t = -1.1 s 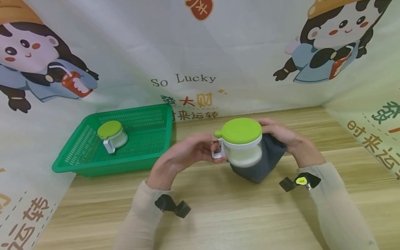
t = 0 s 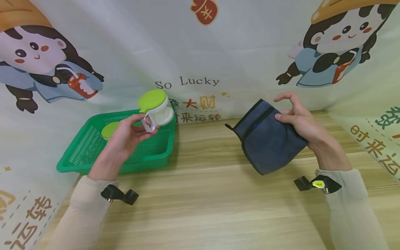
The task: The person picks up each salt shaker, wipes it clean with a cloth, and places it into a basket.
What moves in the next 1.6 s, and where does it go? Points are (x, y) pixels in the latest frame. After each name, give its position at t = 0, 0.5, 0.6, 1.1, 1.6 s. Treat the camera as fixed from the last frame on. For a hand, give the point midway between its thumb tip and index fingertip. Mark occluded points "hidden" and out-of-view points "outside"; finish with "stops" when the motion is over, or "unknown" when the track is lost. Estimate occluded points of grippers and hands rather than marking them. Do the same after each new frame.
salt shaker with green lid: (156, 109) (137, 119) (139, 123) (144, 130) hidden
left hand: (148, 117) (137, 121) (138, 124) (143, 135) unknown
right hand: (264, 109) (267, 117) (266, 116) (263, 120) unknown

